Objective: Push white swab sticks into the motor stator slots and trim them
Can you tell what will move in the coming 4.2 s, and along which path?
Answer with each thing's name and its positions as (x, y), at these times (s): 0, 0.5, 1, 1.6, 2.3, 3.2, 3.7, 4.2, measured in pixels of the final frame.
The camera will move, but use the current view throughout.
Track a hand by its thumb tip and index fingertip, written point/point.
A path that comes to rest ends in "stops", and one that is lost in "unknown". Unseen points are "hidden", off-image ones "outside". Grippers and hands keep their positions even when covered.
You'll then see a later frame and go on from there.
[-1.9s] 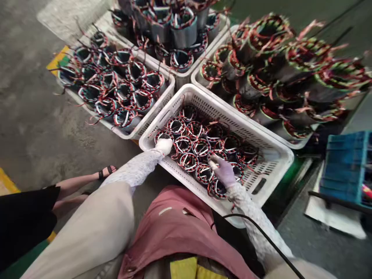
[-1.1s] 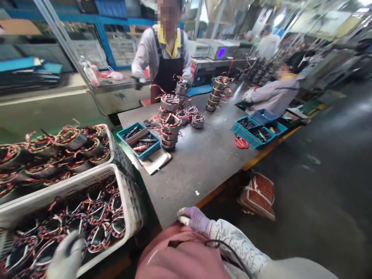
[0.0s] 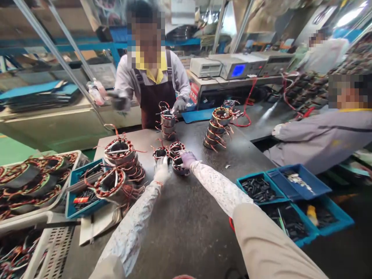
wound motor stator: (161, 156) (165, 156) (165, 178) (160, 223) (163, 229) stops
wound motor stator: (176, 150) (178, 150) (180, 163) (180, 207) (183, 209) stops
wound motor stator: (181, 166) (181, 168) (185, 181) (185, 239) (190, 245) stops
black and green marker pen: hidden hidden hidden hidden (283, 227) (202, 267) (194, 249) (186, 205)
left hand: (170, 173)/(166, 158) (169, 161)/(170, 157) (169, 180)/(170, 176) (172, 243)/(171, 224) outside outside outside outside
right hand: (179, 166)/(178, 153) (165, 160)/(164, 158) (179, 175)/(176, 171) (180, 225)/(177, 217) (295, 242)/(285, 239) (189, 253)/(198, 267) (184, 249)/(192, 250) (180, 203)/(185, 206)

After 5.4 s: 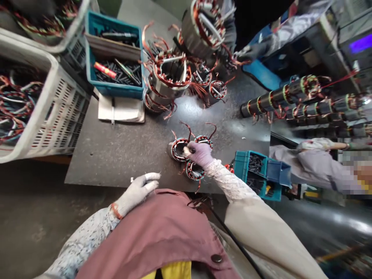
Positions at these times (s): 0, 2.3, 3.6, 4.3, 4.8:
wound motor stator: (180, 150) (160, 154) (158, 151) stops
wound motor stator: (203, 144) (186, 152) (181, 145) stops
wound motor stator: (195, 170) (175, 176) hidden (176, 170) (176, 170)
black and green marker pen: (191, 150) hidden (291, 172) (233, 135) (238, 142)
right hand: (186, 149)/(188, 151) (182, 165)/(179, 150) (291, 171)/(288, 169) (226, 133)/(229, 136) (225, 139)/(228, 143)

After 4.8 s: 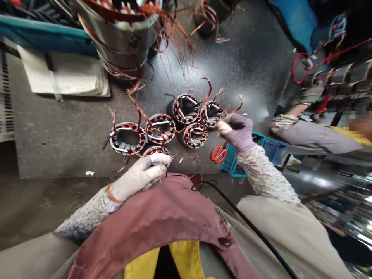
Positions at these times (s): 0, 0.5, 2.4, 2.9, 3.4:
wound motor stator: (127, 139) (127, 139) (129, 141) (115, 141) (102, 142)
wound motor stator: (160, 129) (160, 129) (160, 129) (169, 136) (155, 133)
wound motor stator: (156, 156) (156, 156) (156, 156) (163, 163) (145, 160)
black and green marker pen: (232, 126) (213, 133) hidden hidden hidden
left hand: (166, 167)/(169, 162) (159, 169)/(163, 165) (129, 162)/(130, 146) unknown
right hand: (216, 121)/(219, 126) (202, 129)/(206, 133) (256, 146)/(257, 141) (162, 156)/(154, 143) (150, 159)/(155, 138)

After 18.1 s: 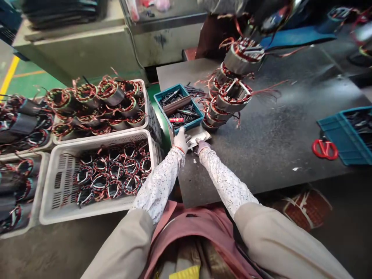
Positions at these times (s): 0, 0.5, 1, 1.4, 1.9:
white paper notepad: (198, 138) (204, 147) (236, 177) (202, 181) (198, 183)
slim ballpoint pen: hidden (200, 156) (255, 185) (204, 164) (200, 162)
left hand: (181, 127)/(184, 131) (183, 124)/(185, 127) (216, 173)/(219, 155) (195, 187)/(191, 180) (200, 192)/(202, 185)
right hand: (196, 136)/(196, 139) (209, 151)/(211, 149) (251, 173)/(245, 165) (212, 159)/(210, 156) (200, 170)/(206, 168)

